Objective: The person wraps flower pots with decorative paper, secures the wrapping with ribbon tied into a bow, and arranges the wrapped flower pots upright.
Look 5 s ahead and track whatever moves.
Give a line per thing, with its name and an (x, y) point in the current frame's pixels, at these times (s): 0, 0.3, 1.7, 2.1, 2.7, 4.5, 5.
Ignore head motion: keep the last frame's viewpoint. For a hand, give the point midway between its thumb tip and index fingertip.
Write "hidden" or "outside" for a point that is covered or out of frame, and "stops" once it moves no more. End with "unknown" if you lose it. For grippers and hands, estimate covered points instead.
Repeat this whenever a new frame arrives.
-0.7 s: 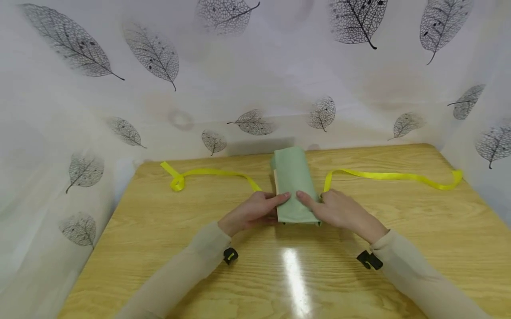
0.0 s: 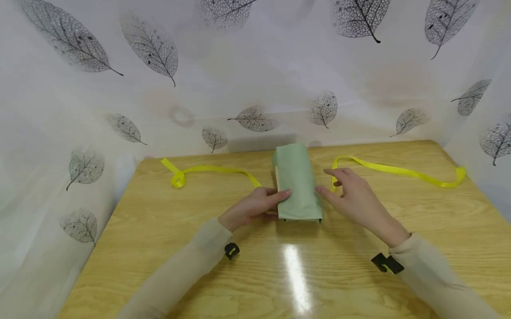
flower pot wrapped in green paper: (297, 182) (294, 182) (292, 181) (292, 180) (291, 181) (287, 181) (287, 182)
yellow ribbon: (335, 179) (335, 179) (268, 198) (267, 197) (267, 196) hidden (296, 190)
left hand: (288, 195) (286, 195) (186, 179) (155, 168) (182, 181) unknown
right hand: (320, 180) (301, 188) (300, 195) (299, 194) (299, 194) (295, 195) (298, 198)

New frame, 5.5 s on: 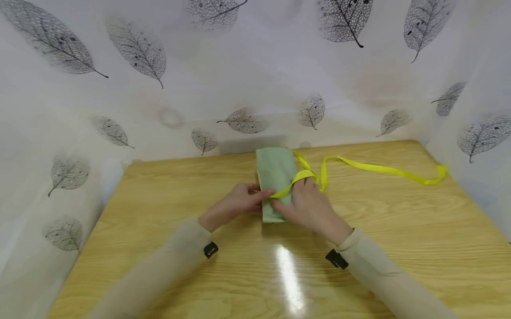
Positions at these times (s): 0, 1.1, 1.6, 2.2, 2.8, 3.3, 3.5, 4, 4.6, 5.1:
yellow ribbon: (283, 192) (282, 189) (284, 185) (285, 182) (291, 179) (292, 176) (293, 177) (294, 181) stops
left hand: (269, 191) (264, 184) (274, 183) (278, 191) (285, 192) stops
right hand: (286, 198) (291, 182) (294, 182) (305, 178) (310, 167) (338, 135) (366, 131) unknown

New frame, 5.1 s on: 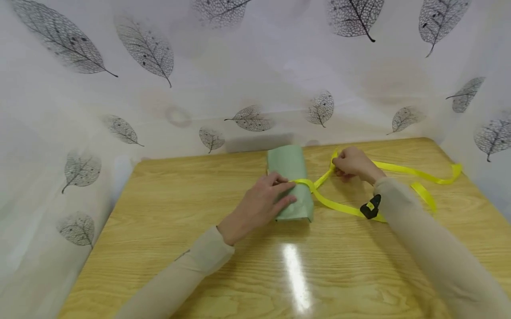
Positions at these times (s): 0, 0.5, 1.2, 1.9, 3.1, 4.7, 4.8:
yellow ribbon: (305, 182) (306, 183) (304, 183) (302, 182) (288, 179) (279, 183) (278, 183)
right hand: (334, 167) (338, 134) (267, 113) (262, 132) (295, 192) (291, 193) (290, 193)

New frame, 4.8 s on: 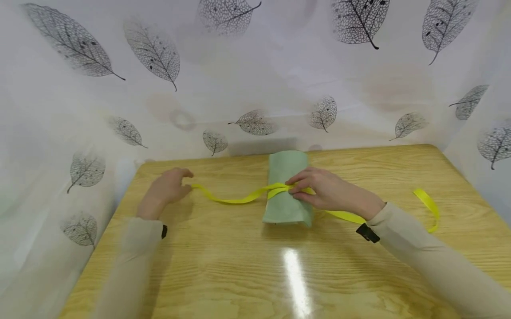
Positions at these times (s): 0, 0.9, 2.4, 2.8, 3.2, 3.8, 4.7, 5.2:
yellow ribbon: (280, 187) (292, 187) (294, 185) (294, 186) (295, 187) (298, 188) stops
right hand: (292, 197) (298, 197) (306, 170) (304, 175) (305, 176) (305, 187) (309, 183) (313, 183)

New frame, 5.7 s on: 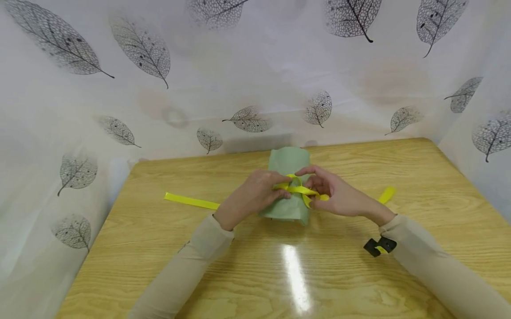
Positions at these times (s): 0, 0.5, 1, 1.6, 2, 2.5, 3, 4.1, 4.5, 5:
right hand: (303, 190) (309, 191) (318, 211) (319, 203) (313, 204) (342, 200) unknown

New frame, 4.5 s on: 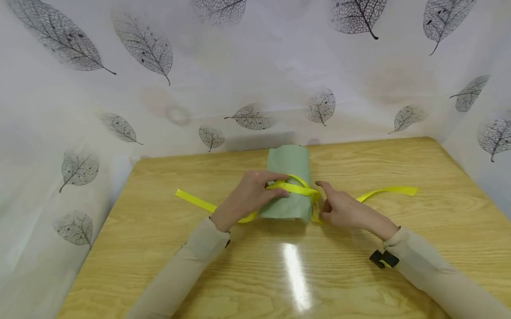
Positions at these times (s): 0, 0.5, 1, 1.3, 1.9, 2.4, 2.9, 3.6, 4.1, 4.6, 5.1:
yellow ribbon: (299, 189) (301, 190) (295, 189) (292, 186) (292, 187) (290, 188) (291, 188) (288, 187) (284, 186) (278, 187) (279, 187)
left hand: (289, 188) (291, 188) (277, 186) (268, 187) (260, 193) (257, 195) (255, 193) (252, 194) (254, 193) (258, 192) (256, 186)
right hand: (317, 198) (318, 197) (336, 197) (345, 199) (357, 201) (359, 195) (361, 201) (355, 193) (344, 182) (292, 192) (291, 192)

